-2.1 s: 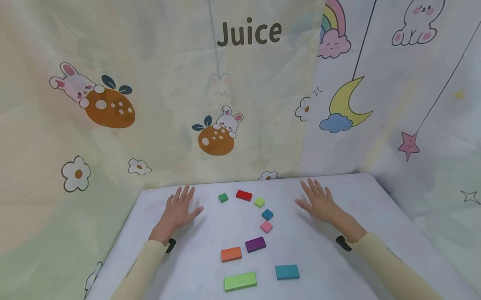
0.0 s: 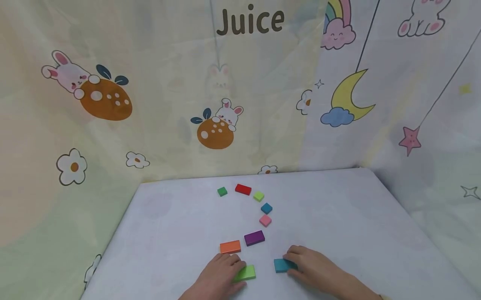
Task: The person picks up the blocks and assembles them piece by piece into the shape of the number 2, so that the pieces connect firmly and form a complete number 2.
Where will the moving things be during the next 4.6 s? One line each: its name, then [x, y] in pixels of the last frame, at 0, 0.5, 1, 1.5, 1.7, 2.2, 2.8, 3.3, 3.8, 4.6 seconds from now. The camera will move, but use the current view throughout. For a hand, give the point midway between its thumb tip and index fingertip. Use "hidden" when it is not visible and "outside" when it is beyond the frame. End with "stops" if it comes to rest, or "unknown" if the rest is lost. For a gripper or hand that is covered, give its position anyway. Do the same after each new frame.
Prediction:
teal rectangular block: [284, 265] [284, 265] [284, 264] [281, 264] [279, 264] [274, 265] [273, 267] stops
right hand: [289, 271] [289, 271] [289, 269] [285, 270] [283, 271] [278, 271] [277, 272] stops

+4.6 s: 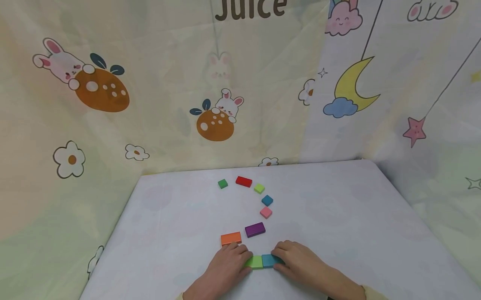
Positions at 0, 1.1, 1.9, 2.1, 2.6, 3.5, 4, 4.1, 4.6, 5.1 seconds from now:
left hand: [253, 268] [254, 269] [254, 268] [254, 268] [252, 256] [234, 238] [234, 241] [233, 241] [237, 241] [241, 244]

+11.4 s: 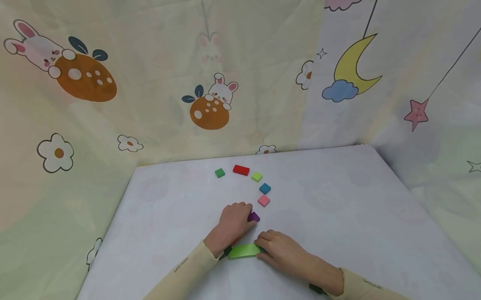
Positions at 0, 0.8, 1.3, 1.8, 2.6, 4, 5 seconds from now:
left hand: [255, 221] [254, 222] [252, 222] [245, 228] stops
right hand: [258, 254] [258, 253] [258, 253] [256, 251] [257, 250] [263, 234] [271, 210]

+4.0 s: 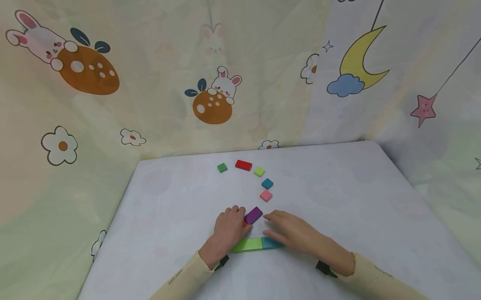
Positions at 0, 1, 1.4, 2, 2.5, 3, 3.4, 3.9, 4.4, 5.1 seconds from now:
small pink square block: [266, 196] [266, 196] [266, 196] [265, 196] [264, 198] [264, 202] [263, 204] stops
right hand: [266, 229] [273, 206] [272, 200] [270, 198] [270, 200] [268, 205] [268, 206] stops

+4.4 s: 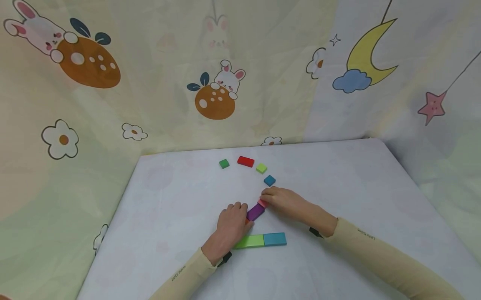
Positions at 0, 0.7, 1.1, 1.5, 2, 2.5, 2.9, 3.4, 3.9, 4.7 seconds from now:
right hand: [268, 206] [267, 205] [267, 205] [267, 206] [267, 206] [268, 203] [271, 198] [275, 185] stops

